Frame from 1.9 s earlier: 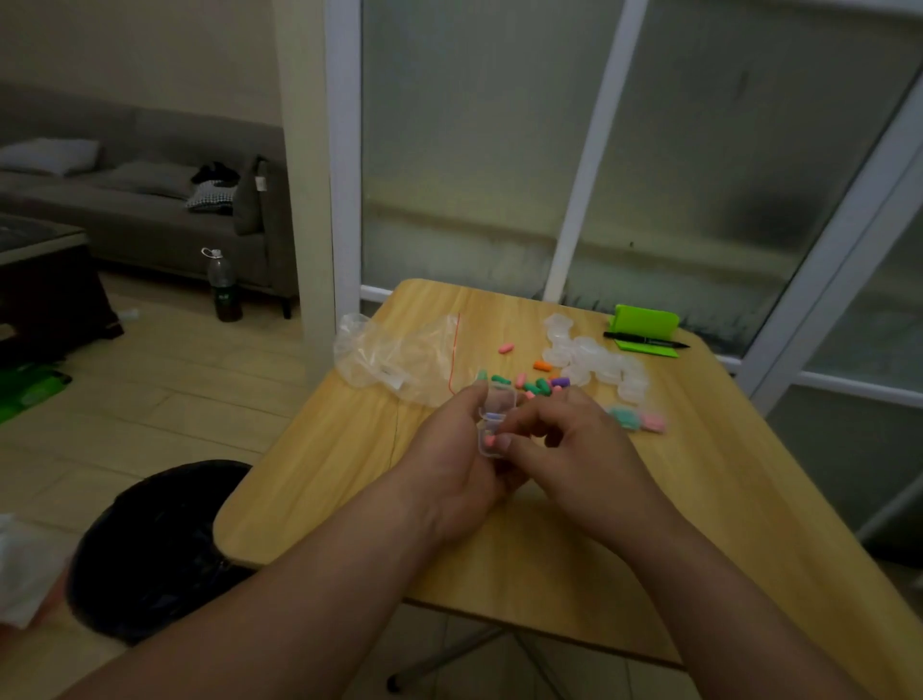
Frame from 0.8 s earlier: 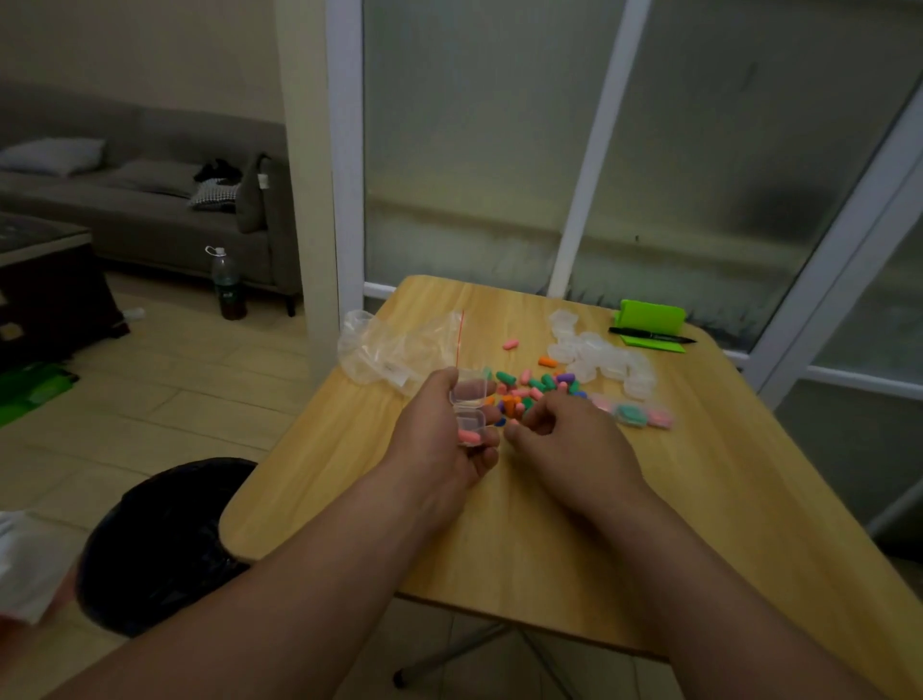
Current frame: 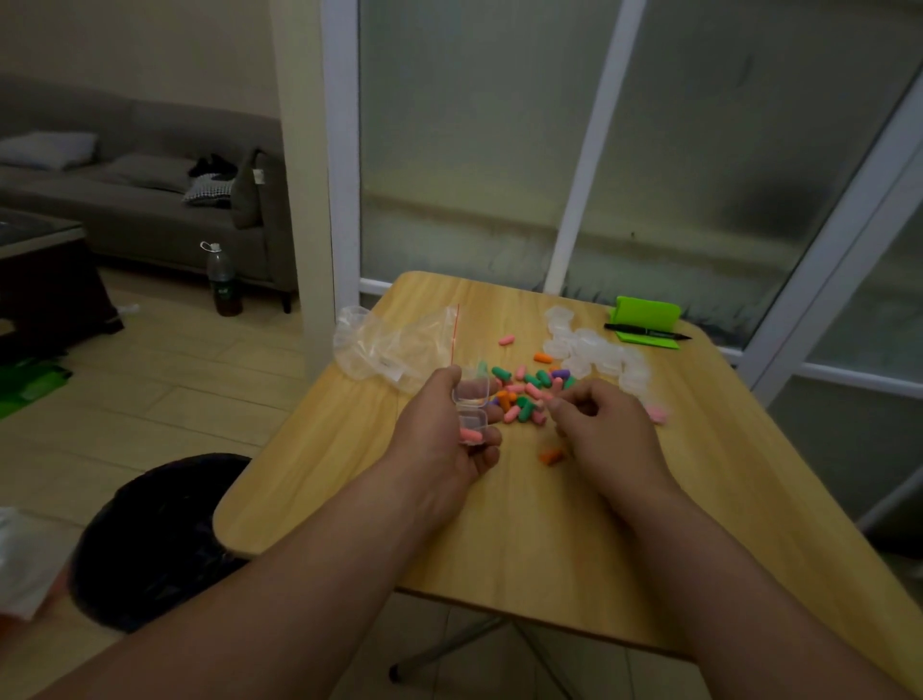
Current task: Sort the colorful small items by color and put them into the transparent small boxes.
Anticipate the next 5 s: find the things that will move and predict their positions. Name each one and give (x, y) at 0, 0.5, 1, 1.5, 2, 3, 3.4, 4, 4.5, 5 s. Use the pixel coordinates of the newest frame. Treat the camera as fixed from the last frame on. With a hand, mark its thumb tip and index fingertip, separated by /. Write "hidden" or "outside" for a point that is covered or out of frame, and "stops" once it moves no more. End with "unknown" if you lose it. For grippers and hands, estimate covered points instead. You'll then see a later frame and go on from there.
small clear plastic box: (472, 416) (489, 418) (497, 425) (512, 427) (530, 429) (684, 443) (703, 427) hidden hidden hidden
pink foam earplug: (470, 434) (486, 438) (495, 445) (509, 450) (524, 435) (670, 445) (695, 429) hidden hidden hidden
pink foam earplug: (548, 397) (523, 388) (496, 429) (512, 436) (527, 426) (672, 438) (697, 423) hidden hidden hidden
left hand: (463, 373)/(500, 386) (478, 376)/(518, 396) (499, 388)/(536, 395) (498, 375)/(546, 410) (538, 393)/(570, 404) (651, 433)/(664, 434) (595, 377)/(597, 380) (584, 372)/(588, 375) (549, 368)/(569, 370) (539, 358)/(555, 361)
right hand: (555, 398)/(555, 409) (532, 390)/(535, 391) (497, 432)/(502, 423) (540, 386)/(521, 369) (521, 434)/(535, 407) (658, 449)/(664, 415) (688, 428)/(693, 407) (679, 430)/(657, 399) (620, 372)/(624, 347) (589, 345)/(596, 319)

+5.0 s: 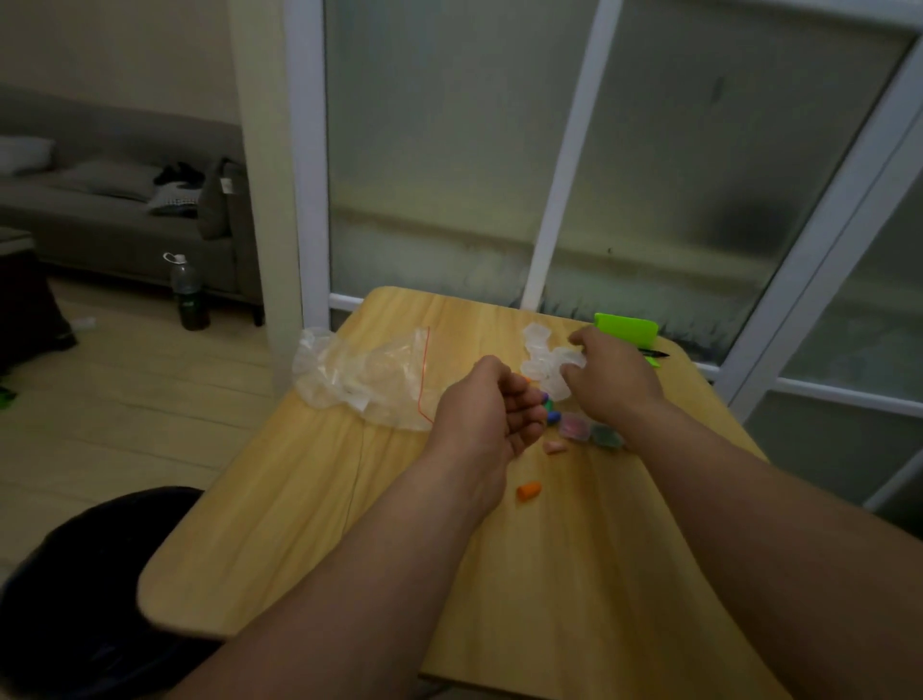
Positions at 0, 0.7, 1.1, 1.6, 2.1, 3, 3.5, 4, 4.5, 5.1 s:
small clear plastic box: hidden (564, 447) (549, 481) (548, 494) (549, 494) (457, 455) (447, 453) (459, 453) (475, 456) (451, 452)
pink foam earplug: hidden hidden hidden hidden hidden (516, 449) (530, 448) (544, 448) (473, 475) (451, 482)
left hand: (515, 386)/(531, 390) (578, 449)/(566, 432) (565, 485)/(566, 451) (552, 506)/(561, 479) (518, 486)/(540, 463) (460, 421)/(494, 437) (441, 414)/(480, 435) (446, 417)/(486, 432) (472, 424)/(513, 431) (445, 412)/(492, 432)
right hand: (567, 366)/(574, 339) (567, 431)/(557, 434) (548, 466)/(546, 469) (542, 487)/(549, 491) (566, 473)/(556, 479) (558, 437)/(552, 443) (517, 439)/(522, 448) (549, 447)/(553, 455) (479, 476)/(492, 476) (527, 428)/(517, 427)

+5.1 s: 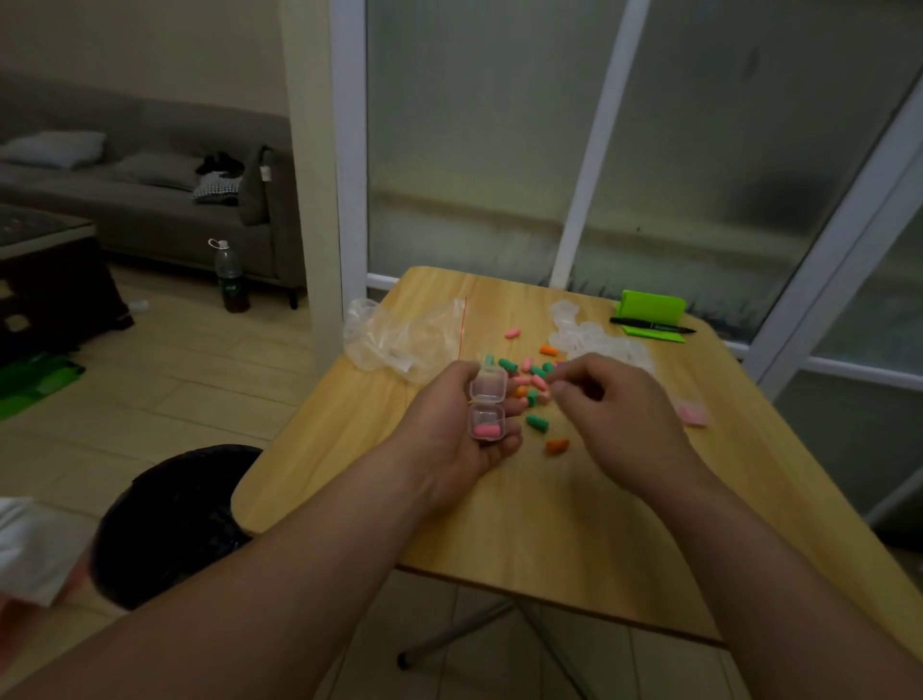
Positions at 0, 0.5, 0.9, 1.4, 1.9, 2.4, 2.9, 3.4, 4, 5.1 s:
small clear plastic box: (487, 406) (468, 403) (467, 401) (493, 403) (503, 411) (510, 406) (498, 413) (530, 410) (583, 409) (597, 410)
pink foam earplug: (487, 430) (468, 425) (467, 425) (493, 428) (504, 433) (507, 431) (500, 422) hidden hidden (598, 414)
pink foam earplug: hidden (517, 406) (525, 395) (537, 379) (505, 417) (510, 418) (500, 411) hidden hidden (598, 406)
left hand: (482, 371)/(524, 389) (460, 366)/(499, 382) (456, 365)/(495, 381) (483, 367)/(525, 385) (506, 376)/(534, 390) (501, 366)/(543, 387) (485, 344)/(538, 385) (543, 413)/(563, 400) (596, 408)/(613, 418) (531, 368)/(532, 369)
right hand: (556, 387)/(547, 385) (518, 403)/(523, 395) (518, 400)/(522, 401) (540, 376)/(546, 371) (521, 422)/(503, 407) (560, 376)/(541, 354) (499, 428)/(496, 403) (531, 418)/(543, 377) (585, 428)/(585, 398) (597, 414)/(606, 390)

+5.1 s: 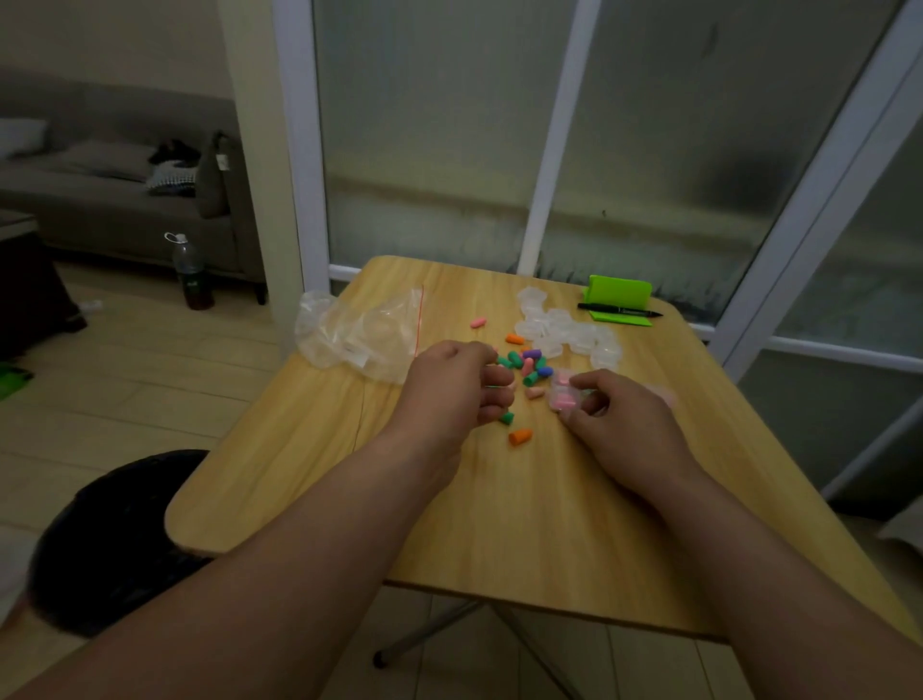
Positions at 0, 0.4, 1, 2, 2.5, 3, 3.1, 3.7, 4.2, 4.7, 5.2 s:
small clear plastic box: (606, 357) (606, 357) hidden (511, 403) (501, 400) (492, 416) (474, 414) (431, 402) (444, 405) (455, 402) (470, 406)
orange foam earplug: (521, 434) (521, 434) (521, 434) (521, 434) (521, 434) (521, 434) (521, 434) (515, 434) (523, 425) (527, 418) (474, 408)
left hand: (491, 358)/(494, 359) (486, 349)/(495, 348) (466, 312)/(494, 335) (522, 399)/(525, 377) (489, 386)/(500, 379) (499, 443)/(515, 426) (490, 389)/(510, 414) (428, 363)/(473, 390) (449, 376)/(483, 389) (457, 364)/(493, 391) (465, 367)/(514, 389)
right hand: (563, 403)/(572, 378) (617, 366)/(614, 358) (598, 356)/(620, 362) (513, 392)/(504, 406) (516, 385)/(500, 392) (508, 369)/(488, 375) (539, 350)/(518, 361) (521, 434)/(520, 432) (525, 428)/(526, 416) (531, 419)/(530, 414) (489, 408)/(487, 409)

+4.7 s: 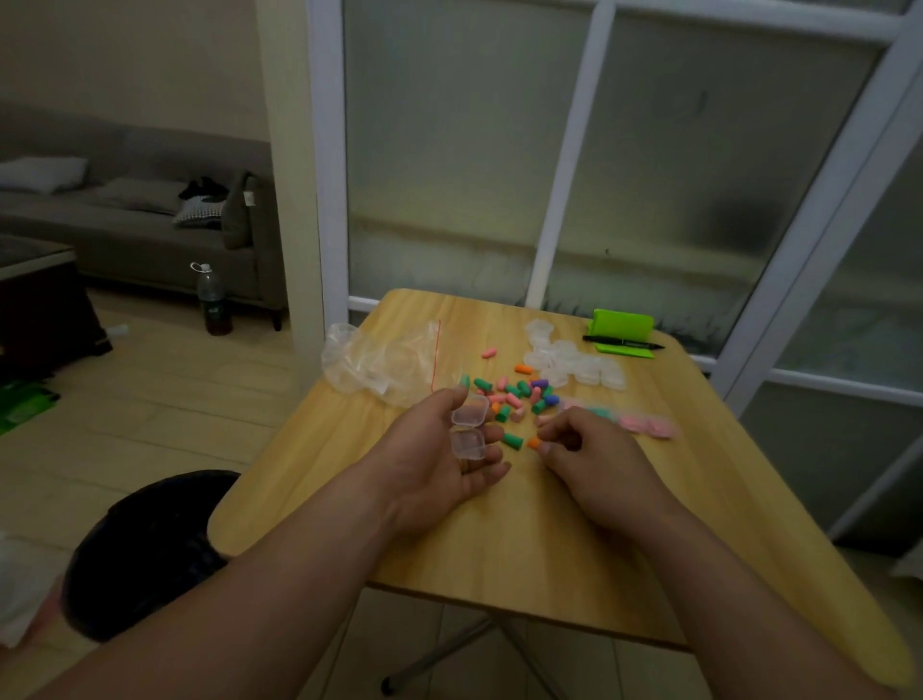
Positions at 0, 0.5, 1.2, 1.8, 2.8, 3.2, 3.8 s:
small clear plastic box: (469, 427) (482, 431) (459, 432) (403, 424) (419, 414) (447, 418) (479, 429)
orange foam earplug: (535, 443) (487, 433) (452, 456) (398, 440) (413, 431) (442, 438) (472, 453)
orange foam earplug: hidden hidden hidden (483, 409) (504, 395) (514, 388) (473, 440)
left hand: (471, 392)/(504, 418) (478, 395)/(523, 416) (452, 391)/(500, 415) (390, 376)/(433, 403) (403, 368)/(447, 395) (434, 373)/(479, 401) (474, 386)/(517, 406)
right hand: (539, 445)/(538, 440) (500, 433)/(499, 434) (461, 456)/(458, 452) (528, 399)/(517, 393) (475, 405)/(478, 405) (517, 393)/(518, 387) (485, 445)/(477, 428)

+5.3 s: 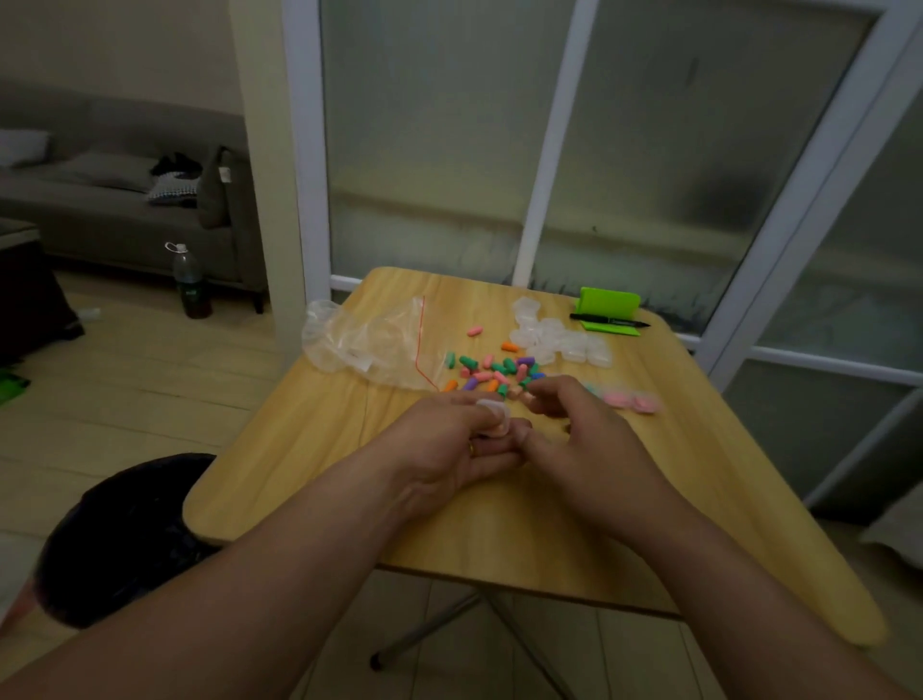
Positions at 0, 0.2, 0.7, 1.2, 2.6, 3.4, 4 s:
small clear plastic box: (493, 419) (508, 425) (551, 430) (599, 422) (598, 416) hidden hidden
small clear plastic box: hidden hidden hidden hidden hidden (525, 391) (512, 416)
left hand: (505, 423)/(516, 413) (520, 430)/(536, 422) (566, 435)/(585, 436) (512, 379)/(526, 376) (465, 341)/(474, 339) (528, 384)/(540, 380) (517, 407)/(520, 402)
right hand: (515, 424)/(525, 380) (532, 439)/(530, 395) (562, 445)/(565, 412) (603, 425)/(612, 405) (557, 355)/(547, 327) (526, 390)/(526, 375) (518, 398)/(510, 403)

